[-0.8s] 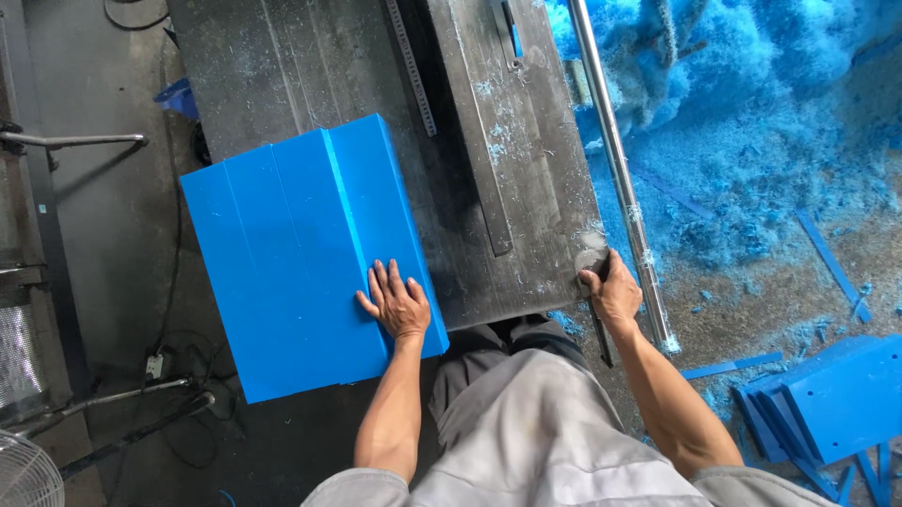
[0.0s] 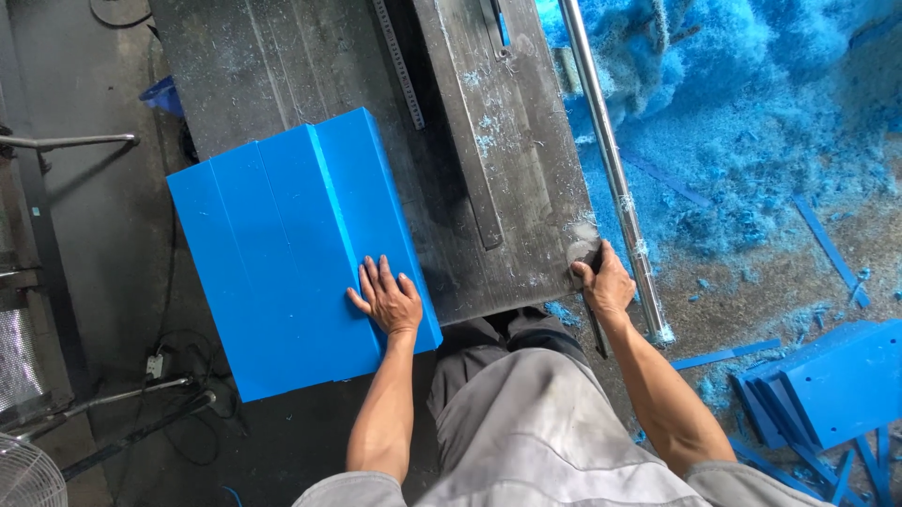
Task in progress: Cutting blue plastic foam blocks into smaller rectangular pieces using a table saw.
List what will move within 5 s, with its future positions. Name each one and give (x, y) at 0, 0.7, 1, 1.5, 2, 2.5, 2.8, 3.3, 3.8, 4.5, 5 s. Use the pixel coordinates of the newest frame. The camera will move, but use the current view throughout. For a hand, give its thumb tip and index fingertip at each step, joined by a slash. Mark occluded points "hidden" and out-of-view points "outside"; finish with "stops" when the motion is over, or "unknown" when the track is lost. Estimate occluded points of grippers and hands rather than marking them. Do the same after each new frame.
long blue plastic foam block: hidden hidden hidden hidden hidden hidden (475, 20) (475, 20) (475, 20) (480, 3) (474, 2)
left hand: (400, 275)/(382, 257) (401, 275)/(382, 258) (402, 275)/(383, 258) (403, 275)/(383, 258) (402, 274)/(383, 257) (403, 273)/(384, 256) (403, 273)/(385, 256) (410, 269)/(389, 253) (495, 199)/(479, 167) (493, 164)/(479, 155) (491, 78)/(483, 54)
right hand: (573, 265)/(607, 239) (574, 263)/(606, 238) (575, 262)/(606, 237) (575, 262)/(606, 237) (576, 262)/(607, 238) (576, 262)/(607, 239) (577, 261)/(606, 239) (578, 260)/(608, 238) (580, 261)/(611, 238) (497, 103)/(480, 67) (494, 144)/(485, 118)

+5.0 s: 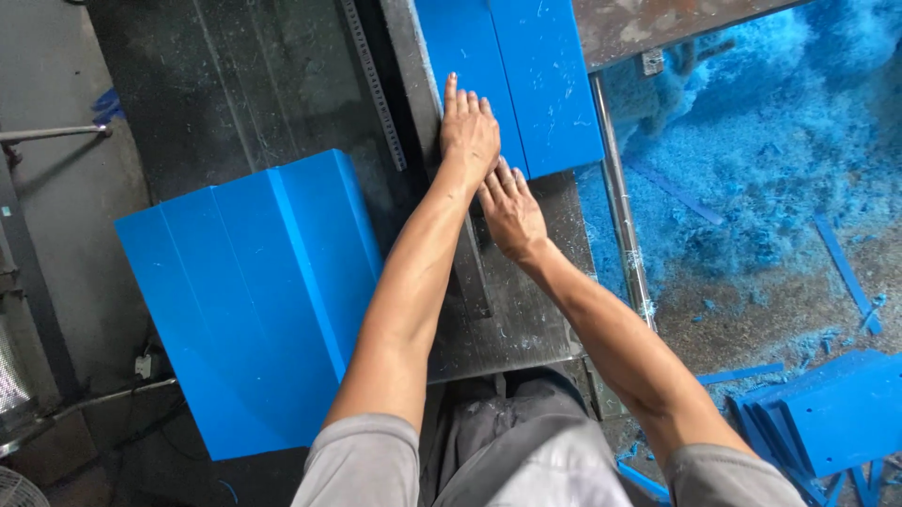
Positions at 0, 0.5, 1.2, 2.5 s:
long blue plastic foam block: (469, 73) (469, 106) (488, 181) (416, 469)
left hand: (490, 125)/(482, 95) (497, 190)/(492, 160) (532, 276)/(521, 253) (345, 455)/(349, 445)
right hand: (490, 202)/(481, 172) (501, 250)/(490, 220) (527, 328)/(517, 301) outside/(543, 449)

